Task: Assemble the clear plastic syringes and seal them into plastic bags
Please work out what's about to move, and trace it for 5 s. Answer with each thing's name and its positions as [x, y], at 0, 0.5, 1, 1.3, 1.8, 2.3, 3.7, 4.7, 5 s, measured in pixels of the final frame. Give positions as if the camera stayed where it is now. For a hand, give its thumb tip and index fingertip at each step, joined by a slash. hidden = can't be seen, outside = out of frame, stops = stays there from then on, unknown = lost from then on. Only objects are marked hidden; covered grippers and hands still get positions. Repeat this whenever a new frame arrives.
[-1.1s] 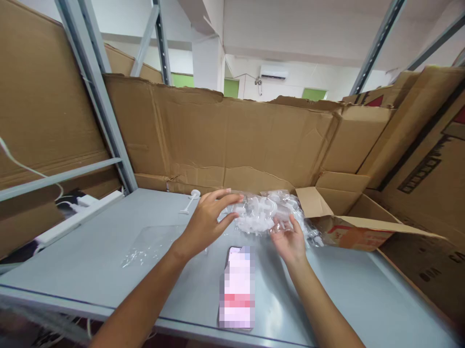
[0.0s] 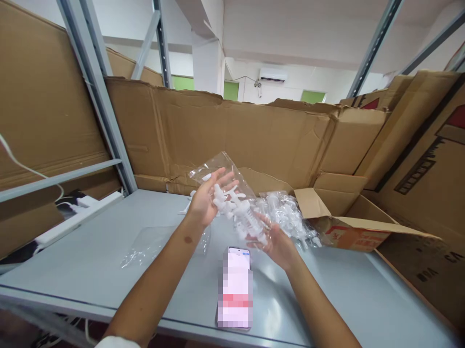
clear plastic bag of syringe parts: [234, 203] [242, 217] [246, 217] [247, 238] [244, 241] [247, 241] [248, 240] [249, 238] [249, 232]
left hand: [216, 173]/[225, 169] [233, 184]/[233, 171] [243, 216]/[245, 205] [244, 226]/[248, 224] [238, 219]/[242, 220] [239, 218]/[242, 219] [243, 230]/[250, 224] [241, 221]/[248, 218] [239, 217]/[247, 214]
right hand: [277, 224]/[258, 216] [248, 250]/[245, 228] [252, 247]/[248, 224] [256, 243]/[251, 225] [262, 228]/[255, 218] [264, 226]/[259, 219] [268, 224]/[265, 219] [263, 225]/[257, 220] [266, 222]/[262, 215]

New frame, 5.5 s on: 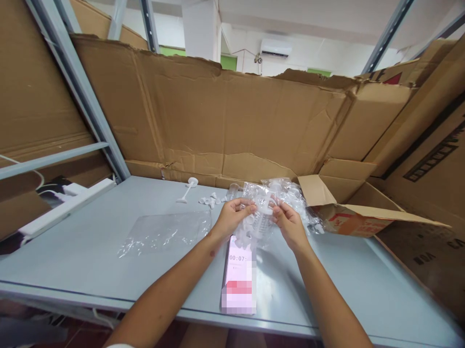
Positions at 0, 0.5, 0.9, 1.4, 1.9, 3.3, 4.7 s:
clear plastic bag of syringe parts: [256, 217] [254, 215] [253, 216] [252, 218] [241, 203] [251, 204] [251, 204]
empty clear plastic bag: [164, 234] [164, 234] [164, 234] [164, 234] [164, 234] [173, 236] [191, 233]
left hand: [256, 206]/[254, 205] [251, 203]/[251, 206] [247, 202]/[252, 203] [243, 203]/[249, 204] [228, 194]/[232, 193] [183, 241]/[184, 244] [210, 198]/[211, 192]
right hand: [276, 207]/[272, 197] [272, 208]/[265, 199] [274, 206]/[267, 199] [273, 205]/[265, 197] [254, 225]/[252, 208] [268, 214]/[262, 209] [266, 219]/[261, 218]

